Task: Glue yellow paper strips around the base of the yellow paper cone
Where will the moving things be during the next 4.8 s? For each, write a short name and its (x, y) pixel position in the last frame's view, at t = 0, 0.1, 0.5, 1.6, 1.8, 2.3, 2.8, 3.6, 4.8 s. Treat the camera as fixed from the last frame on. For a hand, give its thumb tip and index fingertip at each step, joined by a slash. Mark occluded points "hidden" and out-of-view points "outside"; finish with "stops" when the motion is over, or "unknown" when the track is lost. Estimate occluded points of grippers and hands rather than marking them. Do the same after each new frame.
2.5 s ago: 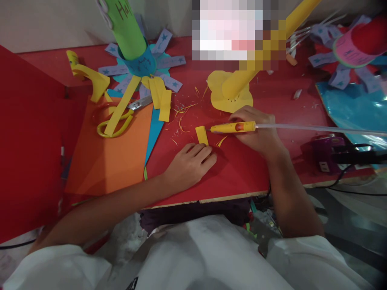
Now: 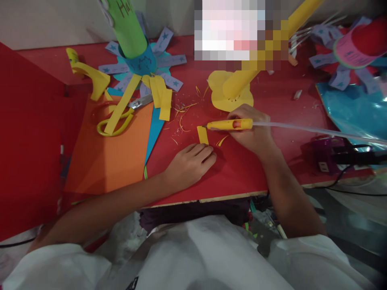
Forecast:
yellow hot glue gun: (231, 124) (229, 126) (226, 127) (247, 117) (248, 117) (248, 118) (247, 118) (246, 119) (253, 114)
yellow paper strip: (203, 137) (203, 137) (203, 137) (193, 124) (180, 107) (174, 98) (169, 97) (159, 91) hidden
left hand: (207, 160)/(212, 157) (206, 160)/(212, 157) (207, 159)/(212, 157) (181, 120)/(188, 119) (168, 106)/(169, 104) (161, 100)/(158, 105) (157, 98)/(153, 103) (143, 93)/(137, 104) (157, 99)/(147, 96)
right hand: (224, 124)/(229, 125) (224, 124)/(228, 125) (221, 125)/(226, 125) (235, 114)/(242, 119) (236, 113)/(240, 118) (237, 114)/(242, 119) (235, 115)/(241, 120) (234, 116)/(240, 121) (238, 113)/(245, 115)

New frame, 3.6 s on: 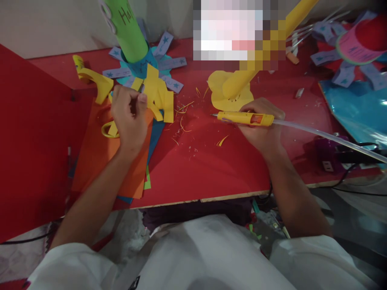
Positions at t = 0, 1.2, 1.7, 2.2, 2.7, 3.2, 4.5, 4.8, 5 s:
yellow hot glue gun: (246, 118) (253, 114) (239, 123) (220, 147) (209, 156) (210, 152) (216, 151) (225, 141) (246, 122)
yellow paper strip: hidden (149, 90) (129, 66) (136, 76) (136, 82) (120, 82) (168, 111) (139, 99) (138, 79)
left hand: (144, 96)/(139, 106) (158, 101)/(148, 98) (149, 96)/(140, 96) (162, 122)/(150, 115) (168, 133)/(159, 130) (143, 104)/(133, 97) (170, 109)/(160, 101) (130, 83)/(110, 69) (151, 97)/(119, 61)
right hand: (234, 116)/(240, 121) (238, 112)/(245, 114) (228, 122)/(233, 123) (220, 151)/(206, 142) (211, 160)/(190, 142) (211, 158)/(194, 139) (212, 153)/(196, 138) (213, 140)/(208, 131) (221, 124)/(224, 119)

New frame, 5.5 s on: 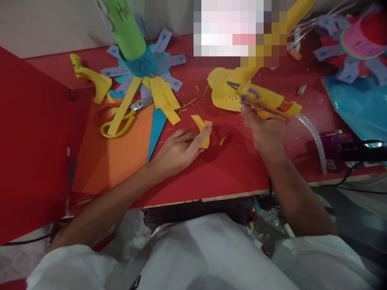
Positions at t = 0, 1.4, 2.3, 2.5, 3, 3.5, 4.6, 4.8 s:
yellow hot glue gun: (265, 100) (226, 123) stops
yellow paper strip: (203, 132) (201, 142) stops
left hand: (201, 146)/(212, 123) (199, 154)/(225, 152) (198, 153)/(225, 152) (198, 152)/(224, 152) (197, 152)/(222, 152) (196, 152)/(225, 152) (198, 152)/(220, 149) (197, 153)/(222, 147)
right hand: (241, 106)/(247, 100) (218, 121)/(222, 118) (224, 121)/(224, 121) (225, 121)/(224, 122) (228, 122)/(225, 123) (227, 122)/(225, 123) (229, 123)/(227, 125) (230, 124)/(228, 125)

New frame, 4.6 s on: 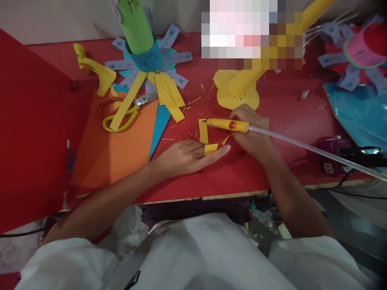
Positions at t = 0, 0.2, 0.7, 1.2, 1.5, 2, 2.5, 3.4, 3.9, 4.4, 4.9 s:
yellow hot glue gun: (229, 125) (229, 125) (236, 123) (234, 123) (233, 122) (230, 123) stops
yellow paper strip: (204, 140) (204, 140) (204, 140) (204, 140) (204, 140) (204, 141) (203, 140) (206, 133) stops
left hand: (201, 150)/(224, 148) (201, 151)/(227, 146) (200, 151)/(228, 146) (201, 152)/(228, 146) (202, 151)/(224, 146) (202, 151)/(226, 145) (201, 152)/(226, 147) (205, 147)/(222, 127) (204, 147)/(221, 134) (203, 145)/(221, 132) (201, 143)/(221, 131)
right hand: (233, 123)/(231, 125) (233, 124)/(231, 125) (226, 124)/(231, 125) (226, 125)/(233, 128) (226, 123)/(236, 128) (226, 122)/(241, 129) stops

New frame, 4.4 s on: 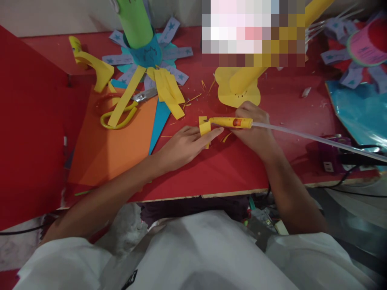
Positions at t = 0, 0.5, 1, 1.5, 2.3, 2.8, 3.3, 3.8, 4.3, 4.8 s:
yellow hot glue gun: (232, 122) (232, 122) (232, 123) (239, 118) (227, 122) stops
left hand: (203, 142)/(221, 130) (201, 141)/(222, 128) (204, 143)/(207, 142) stops
right hand: (227, 121)/(244, 127) (229, 123)/(243, 127) (225, 120)/(243, 127) (229, 117)/(245, 124) (224, 120)/(235, 127) (225, 121)/(235, 127) (225, 122)/(234, 128) (227, 122)/(237, 128) (226, 119)/(242, 127) (224, 119)/(236, 127)

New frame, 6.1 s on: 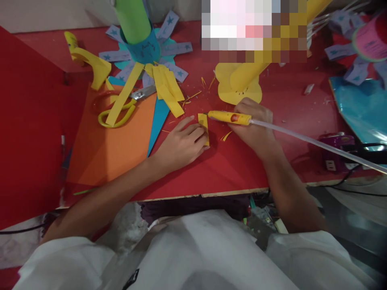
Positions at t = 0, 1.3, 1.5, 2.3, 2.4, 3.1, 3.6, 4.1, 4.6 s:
yellow hot glue gun: (230, 118) (244, 114) (245, 114) (244, 115) (244, 115) (252, 110) (250, 112) (233, 122) (229, 121)
yellow paper strip: (204, 128) (196, 120) (168, 96) (173, 96) stops
long yellow paper strip: (125, 94) (125, 94) (125, 94) (125, 84) (123, 79) (208, 145) (209, 146) (210, 151) (210, 150)
left hand: (206, 145)/(206, 139) (190, 116)/(193, 117) (162, 88)/(160, 94) (135, 85)/(117, 67) (130, 72)/(115, 47) (199, 143)/(207, 145) (205, 146)/(203, 148) stops
right hand: (228, 117)/(241, 124) (234, 113)/(247, 120) (235, 113)/(248, 120) (236, 115)/(246, 121) (238, 113)/(247, 120) (240, 105)/(251, 118) (239, 110)/(249, 118) (232, 119)/(242, 125) (232, 118)/(243, 125)

